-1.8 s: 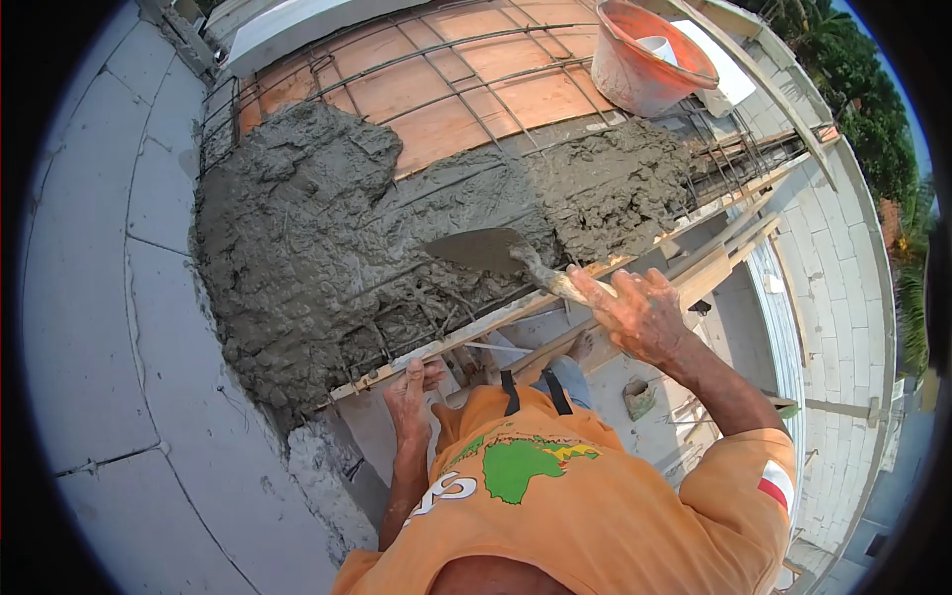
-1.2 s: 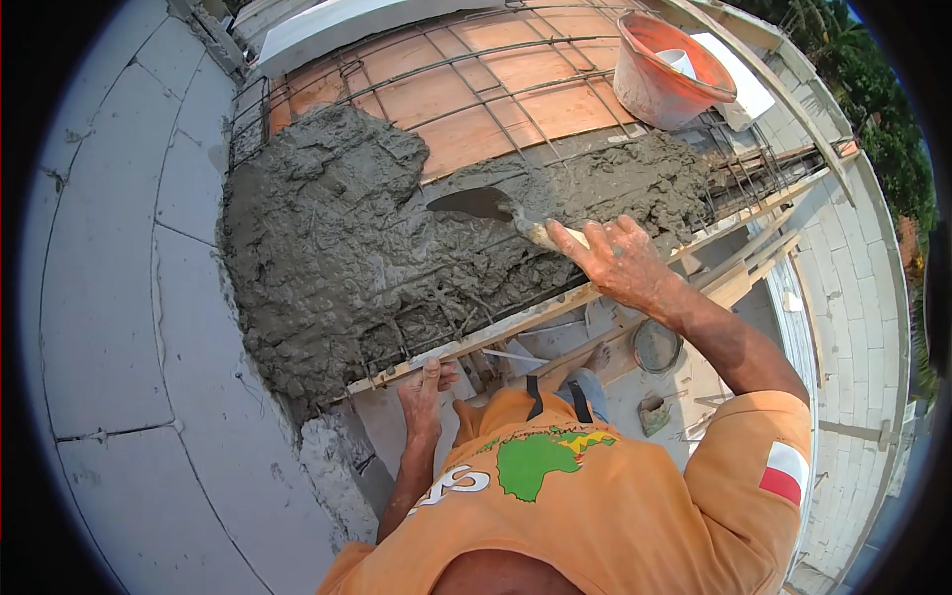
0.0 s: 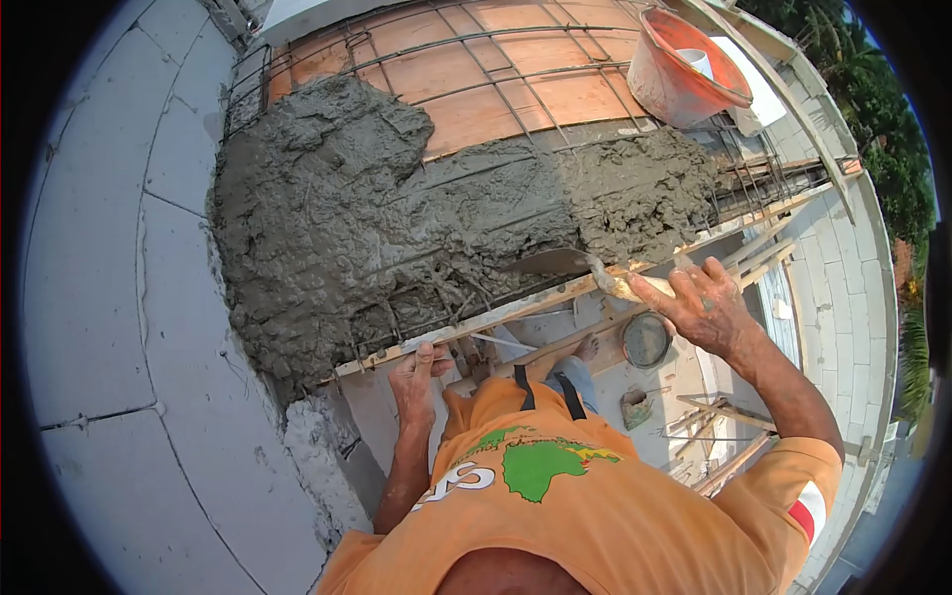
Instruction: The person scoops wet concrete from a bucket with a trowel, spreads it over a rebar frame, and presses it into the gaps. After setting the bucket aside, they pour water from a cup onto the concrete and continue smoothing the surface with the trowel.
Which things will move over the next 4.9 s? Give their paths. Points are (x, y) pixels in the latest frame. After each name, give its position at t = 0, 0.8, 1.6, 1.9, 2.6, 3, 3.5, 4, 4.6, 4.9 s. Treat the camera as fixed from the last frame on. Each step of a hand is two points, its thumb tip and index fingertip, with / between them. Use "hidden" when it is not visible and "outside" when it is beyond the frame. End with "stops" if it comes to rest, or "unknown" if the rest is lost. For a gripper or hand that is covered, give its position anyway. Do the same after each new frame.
wooden-handled trowel: (592, 266) (577, 263) (693, 192) (681, 196) (749, 212) (724, 196) (726, 190) (743, 222) (742, 232) (711, 209)
right hand: (670, 293)/(631, 272) (660, 298)/(616, 274) (721, 270)/(724, 226) (703, 233)/(683, 228) (753, 239)/(733, 235) (737, 223)/(715, 221) (744, 223)/(725, 219) (752, 253)/(732, 240) (749, 264)/(728, 255) (729, 254)/(700, 242)

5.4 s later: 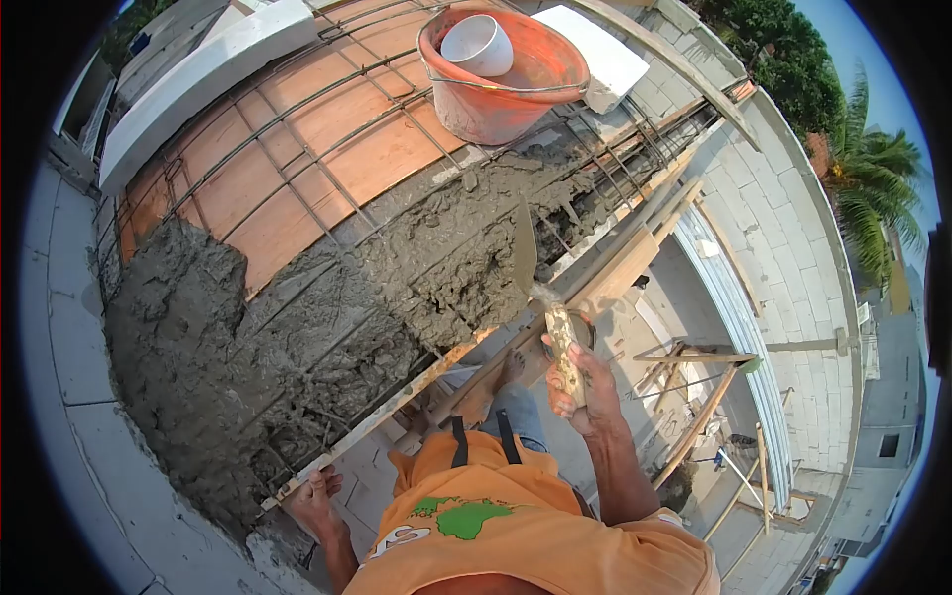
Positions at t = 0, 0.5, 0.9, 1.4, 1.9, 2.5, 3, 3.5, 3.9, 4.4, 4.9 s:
wooden-handled trowel: (541, 296) (537, 324) (531, 314) (557, 293) (479, 256) (487, 286) (479, 285) (490, 282) (512, 290) (505, 261) (474, 283)
right hand: (579, 339)/(546, 334) (586, 366)/(572, 360) (581, 347)/(566, 306) (580, 313)/(617, 277) (463, 253)/(491, 237) (447, 282)/(463, 288) (459, 276)/(480, 283) (459, 286)/(479, 281) (489, 298)/(526, 276) (489, 243)/(521, 236) (497, 223)/(519, 233)

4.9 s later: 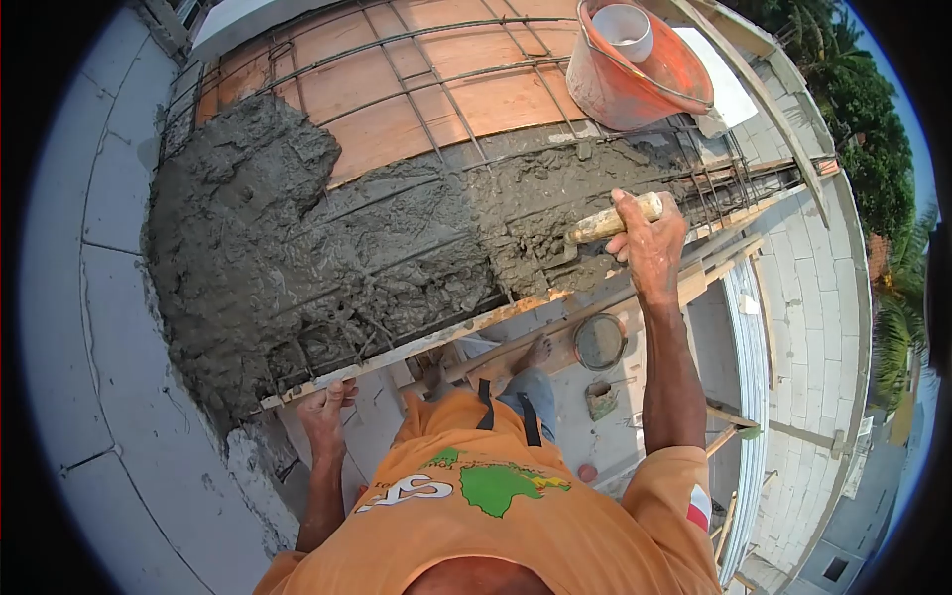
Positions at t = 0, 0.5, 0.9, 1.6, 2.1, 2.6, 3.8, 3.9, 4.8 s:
wooden-handled trowel: (577, 238) (639, 233) (481, 252) (432, 226) (662, 232) (465, 124) hidden hidden (473, 146)
small concrete bucket: (598, 342) (598, 342) (598, 342) (598, 342) (598, 342) (598, 342) (598, 342) (598, 342) (620, 339)
left hand: (334, 375)/(348, 379) (337, 376)/(348, 377) (337, 377)/(349, 377) (339, 378)/(351, 379) (337, 376)/(348, 380) (364, 382)/(369, 395) (567, 348)/(548, 351) (569, 342)/(553, 345) (612, 346)/(598, 335)
right hand: (618, 190)/(631, 208) (697, 174)/(712, 195) (466, 210)/(508, 209) (404, 236)/(448, 224) (801, 239)/(779, 241) (382, 186)/(432, 153) (597, 378)/(595, 384) (599, 373)/(595, 379) (647, 348)/(639, 347)

